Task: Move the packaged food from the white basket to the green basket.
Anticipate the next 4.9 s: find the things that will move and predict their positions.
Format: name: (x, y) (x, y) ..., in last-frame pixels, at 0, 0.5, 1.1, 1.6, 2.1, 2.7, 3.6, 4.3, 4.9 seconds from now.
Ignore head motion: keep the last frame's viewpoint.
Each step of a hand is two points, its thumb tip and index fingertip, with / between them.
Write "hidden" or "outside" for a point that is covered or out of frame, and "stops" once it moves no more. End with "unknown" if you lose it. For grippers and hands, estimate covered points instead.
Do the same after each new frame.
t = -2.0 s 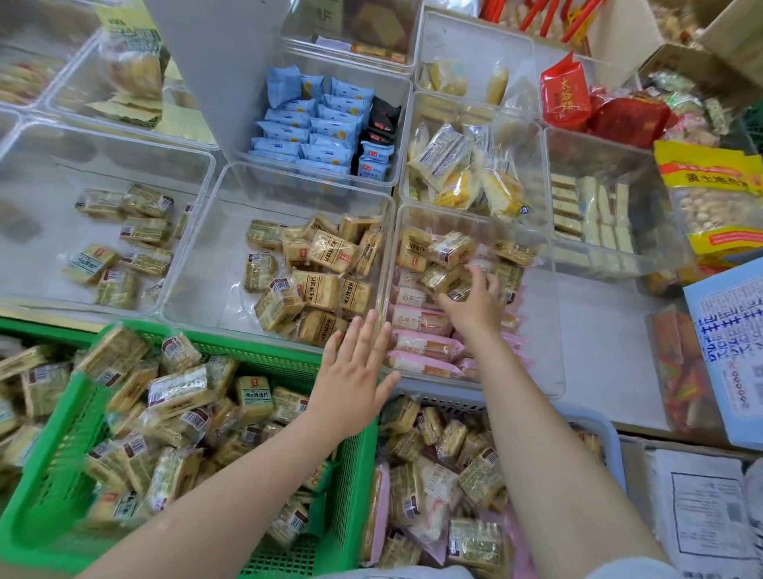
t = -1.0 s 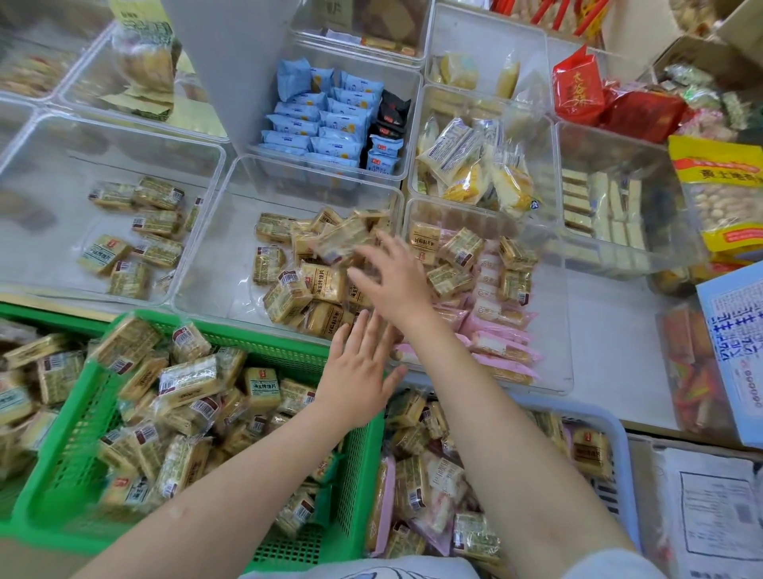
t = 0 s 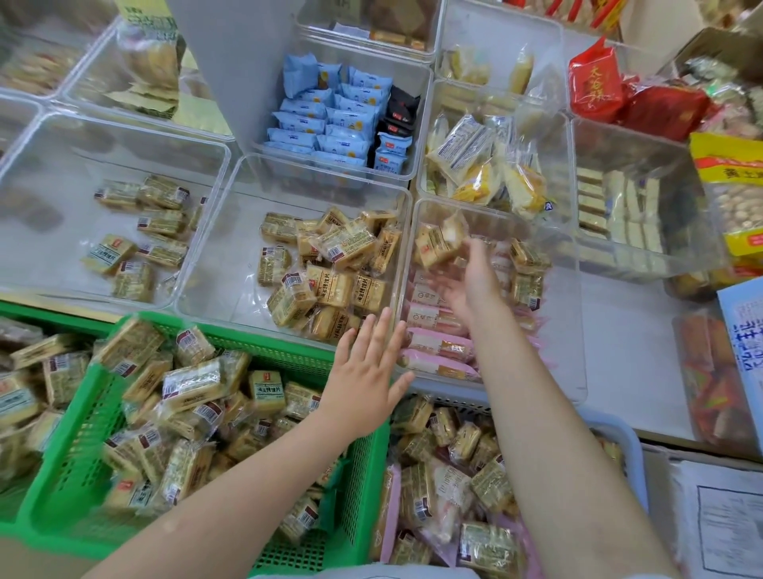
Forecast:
tan wrapped biscuit pack: (441, 240) (336, 206) stops
tan wrapped biscuit pack: (467, 252) (463, 255) (465, 253) (337, 307) (320, 310) hidden hidden hidden hidden
tan wrapped biscuit pack: (432, 246) (432, 246) (432, 246) (432, 246) (431, 245) (424, 258) (357, 291) stops
tan wrapped biscuit pack: (527, 290) (527, 290) (527, 290) (527, 290) (527, 290) (527, 290) (525, 284) (455, 319) (352, 330)
tan wrapped biscuit pack: (528, 258) (528, 258) (528, 258) (528, 258) (528, 258) (528, 258) (529, 257) (480, 267) (480, 267)
left hand: (410, 367)/(396, 321) (411, 368)/(395, 326) (410, 368)/(395, 320) (413, 369)/(398, 320) (415, 339)/(409, 296) (341, 315)/(341, 305) (421, 325)/(413, 281) (424, 337)/(411, 276) (312, 296)/(310, 270)
right hand: (460, 243)/(440, 250) (471, 247)/(471, 240) (463, 265)/(463, 266) (441, 284)/(434, 284) (435, 259)/(442, 252) (421, 268)/(430, 256) (511, 282)/(543, 257) (456, 303)/(461, 301) (382, 311)/(367, 313)

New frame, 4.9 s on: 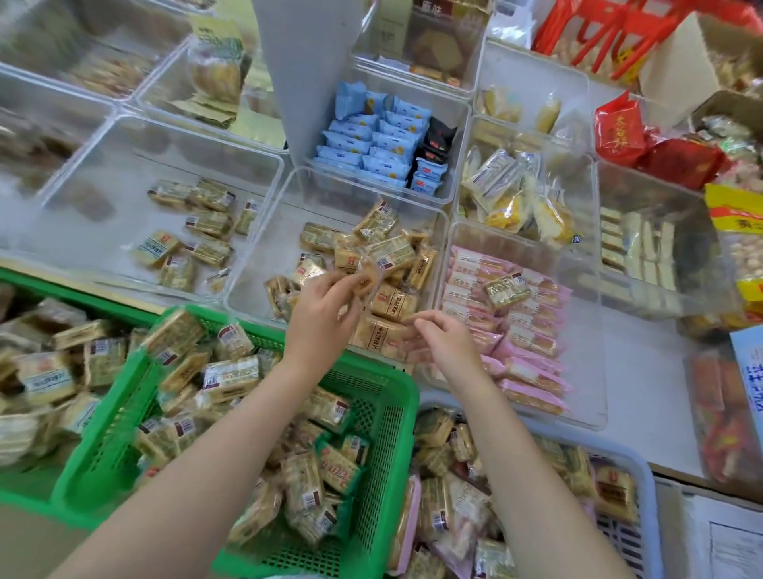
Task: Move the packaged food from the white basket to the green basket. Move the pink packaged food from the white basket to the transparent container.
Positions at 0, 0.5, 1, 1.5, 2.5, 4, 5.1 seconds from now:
tan wrapped biscuit pack: (507, 290) (500, 290) (487, 282) (354, 266) (337, 291) stops
pink wrapped cake pack: (404, 524) (404, 524) (404, 524) (404, 524) (404, 524) (401, 539) (533, 411)
left hand: (355, 303)/(356, 278) (365, 319)/(356, 314) (364, 327)/(353, 301) (331, 395)/(330, 340) (404, 496)/(410, 472) (366, 446)/(374, 431) (456, 407)/(438, 354)
right hand: (420, 324)/(405, 324) (481, 300)/(510, 271) (478, 299)/(502, 283) (362, 291)/(364, 277) (444, 536)/(421, 488) (405, 497)/(404, 476) (558, 435)/(550, 421)

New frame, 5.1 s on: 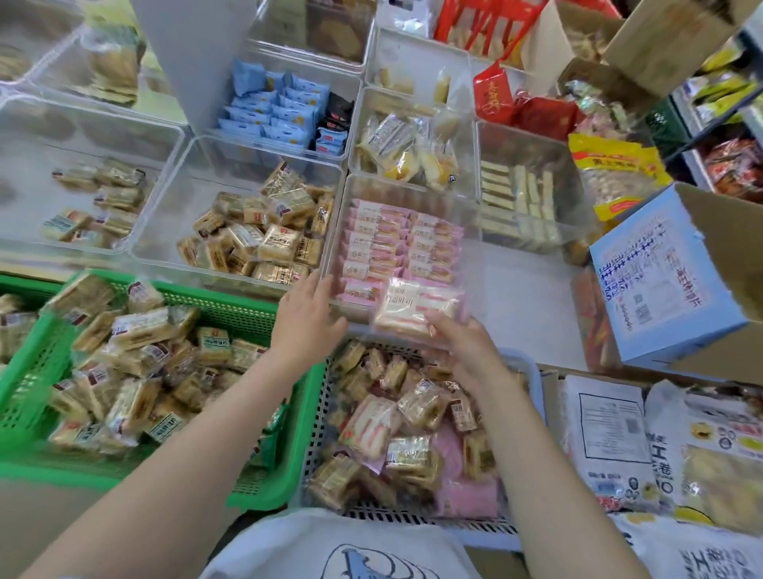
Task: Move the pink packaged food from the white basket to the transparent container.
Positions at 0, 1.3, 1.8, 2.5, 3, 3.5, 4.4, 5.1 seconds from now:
pink wrapped cake pack: (416, 310) (384, 262) stops
pink wrapped cake pack: (371, 427) (357, 432) (378, 379) (420, 231) stops
pink wrapped cake pack: (449, 454) (449, 454) (449, 454) (449, 454) (443, 462) (448, 453) (422, 313) (443, 249)
left hand: (347, 312)/(329, 271) (331, 353)/(330, 292) (330, 351)/(331, 290) (382, 391)/(380, 363) (439, 490)/(413, 401) (432, 467)/(420, 401) (378, 339)/(381, 337) (375, 425)/(369, 420)
right hand: (424, 314)/(423, 310) (341, 428)/(385, 394) (380, 355)/(388, 364) (471, 397)/(464, 399) (456, 474)/(461, 472) (456, 448)/(449, 450) (452, 330)/(443, 333) (420, 443)/(411, 433)

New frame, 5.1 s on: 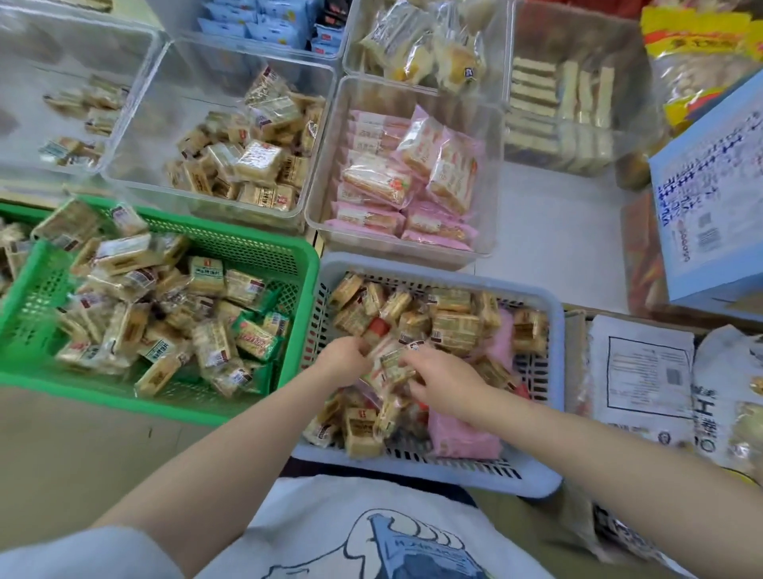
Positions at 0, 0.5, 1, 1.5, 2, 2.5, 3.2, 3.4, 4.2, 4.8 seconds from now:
pink wrapped cake pack: (380, 362) (384, 360) (403, 279) (425, 178) stops
pink wrapped cake pack: (464, 436) (464, 436) (464, 436) (464, 436) (465, 429) (471, 415) (421, 230) (394, 149) (380, 142) (380, 142)
left hand: (368, 360)/(365, 354) (389, 356)/(369, 359) (384, 278)/(377, 292) (409, 320)/(409, 338) (459, 454)/(448, 403) (465, 456)/(469, 388) (357, 258)/(364, 268) (350, 264)/(365, 267) (455, 359)/(474, 327) (472, 366)/(482, 324)
right hand: (412, 379)/(404, 369) (423, 389)/(430, 352) (403, 302)/(400, 296) (485, 323)/(479, 322) (479, 447)/(481, 452) (481, 407)/(488, 407) (421, 244)/(427, 239) (416, 205)/(428, 184) (509, 361)/(511, 360) (505, 356)/(517, 371)

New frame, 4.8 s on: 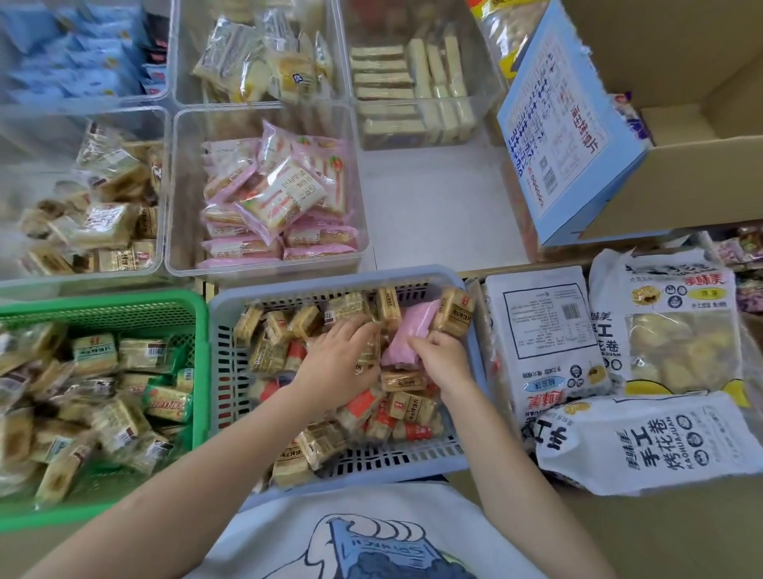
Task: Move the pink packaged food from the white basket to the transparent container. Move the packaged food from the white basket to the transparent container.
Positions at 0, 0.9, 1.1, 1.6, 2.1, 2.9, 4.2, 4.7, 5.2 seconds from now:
pink wrapped cake pack: (411, 333) (408, 340) (380, 336) (257, 312) (284, 190) stops
tan wrapped biscuit pack: (304, 321) (304, 321) (304, 321) (304, 321) (304, 321) (309, 327) (144, 306) (85, 215) (48, 210)
left hand: (378, 364)/(379, 319) (395, 374)/(393, 327) (367, 320)/(354, 326) (175, 286)/(189, 313) (168, 343)/(179, 336) (213, 390)/(217, 362) (85, 309)/(104, 304) (57, 250)/(36, 230) (156, 348)/(168, 339)
right hand: (411, 343)/(423, 354) (388, 332)/(393, 365) (423, 295)/(411, 309) (242, 311)/(263, 309) (233, 227)/(240, 220) (291, 336)/(303, 316) (106, 289)/(124, 320) (207, 295)/(201, 300) (278, 350)/(280, 313)

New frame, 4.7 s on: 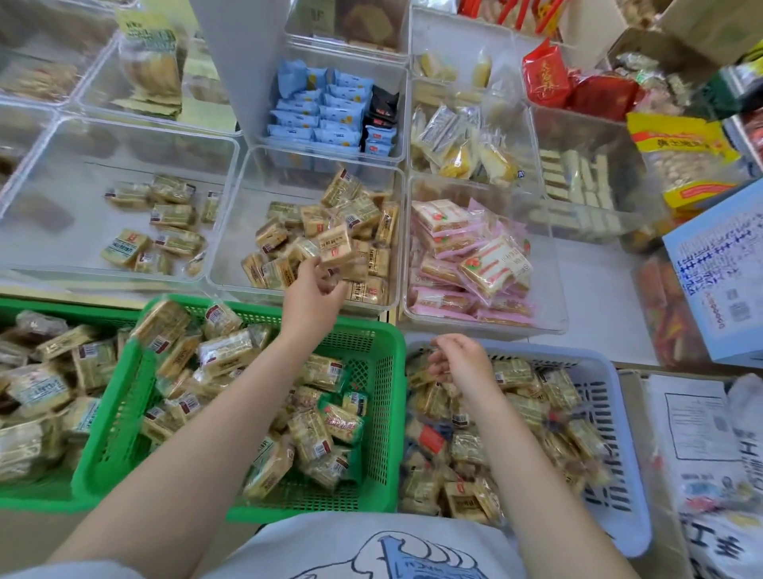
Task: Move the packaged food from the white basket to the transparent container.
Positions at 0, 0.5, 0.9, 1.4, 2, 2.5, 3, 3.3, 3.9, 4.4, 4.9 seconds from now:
tan wrapped biscuit pack: (335, 246) (305, 235) stops
tan wrapped biscuit pack: hidden (449, 380) (443, 369) (363, 254) (345, 249) (351, 252) stops
tan wrapped biscuit pack: (422, 369) (422, 369) (422, 369) (422, 369) (421, 371) (410, 330) (364, 211) (377, 210) stops
tan wrapped biscuit pack: hidden hidden hidden hidden hidden (429, 391) (429, 391) (429, 391) (430, 399) (442, 345) (338, 218)
left hand: (346, 279)/(319, 256) (386, 378)/(385, 370) (439, 394)/(441, 337) (368, 285)/(379, 241) (333, 280)/(348, 233) (345, 344)/(338, 290) (340, 352)/(335, 297) (375, 356)/(371, 301) (359, 363)/(371, 303) stops
right hand: (440, 342)/(430, 344) (450, 398)/(451, 362) (450, 362)/(457, 346) (445, 352)/(453, 308) (426, 396)/(419, 357) (418, 308)/(418, 320) (393, 264)/(381, 255) (443, 383)/(441, 368) (459, 418)/(422, 380) (445, 336)/(448, 341) (381, 256)/(383, 248)

